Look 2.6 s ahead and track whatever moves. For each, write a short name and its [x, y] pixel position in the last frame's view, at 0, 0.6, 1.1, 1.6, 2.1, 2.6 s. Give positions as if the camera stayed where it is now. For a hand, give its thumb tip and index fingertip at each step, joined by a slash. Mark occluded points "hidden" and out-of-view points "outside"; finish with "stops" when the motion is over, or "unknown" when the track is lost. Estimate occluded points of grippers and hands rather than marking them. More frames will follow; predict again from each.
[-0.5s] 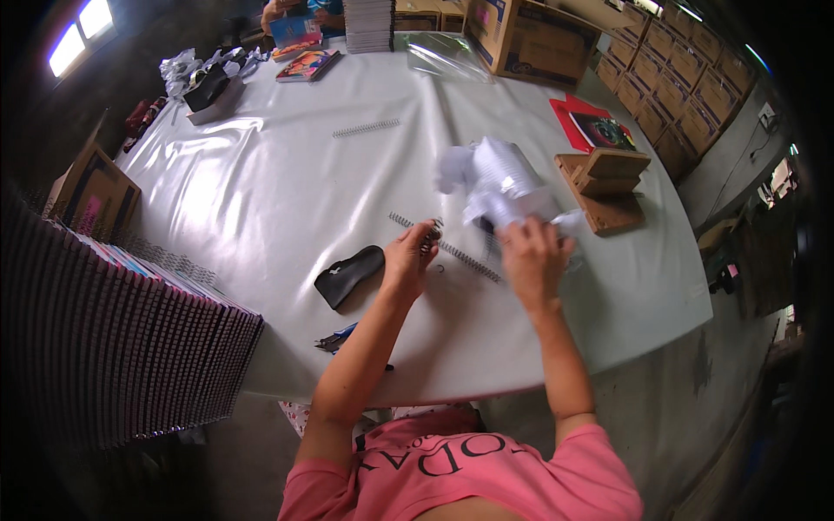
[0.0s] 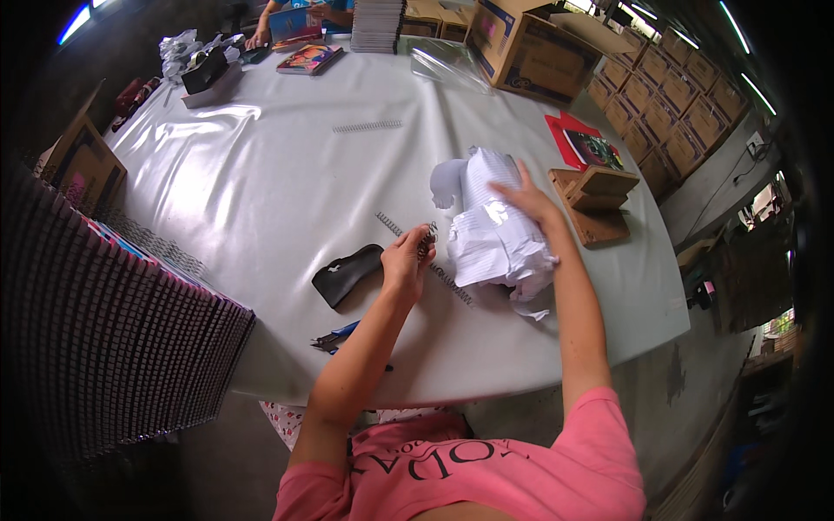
white lined paper wrapper: [495, 224] [513, 199] [586, 151] [627, 264] [601, 279] [360, 176]
bundle of black spiral coils: hidden [471, 224] [496, 222] stops
small bunch of black coil scraps: [426, 242] [426, 247] [433, 247] [448, 237] [387, 166] [318, 161]
left hand: [424, 228]/[427, 228] [427, 229]/[431, 231] [435, 229]/[438, 229] [447, 218]/[449, 220] [379, 150]/[388, 146] [311, 150]/[313, 148]
right hand: [495, 194]/[520, 162] [529, 145]/[534, 142] [633, 134]/[629, 129] [674, 270]/[669, 264] [595, 229]/[597, 218] [369, 148]/[362, 148]

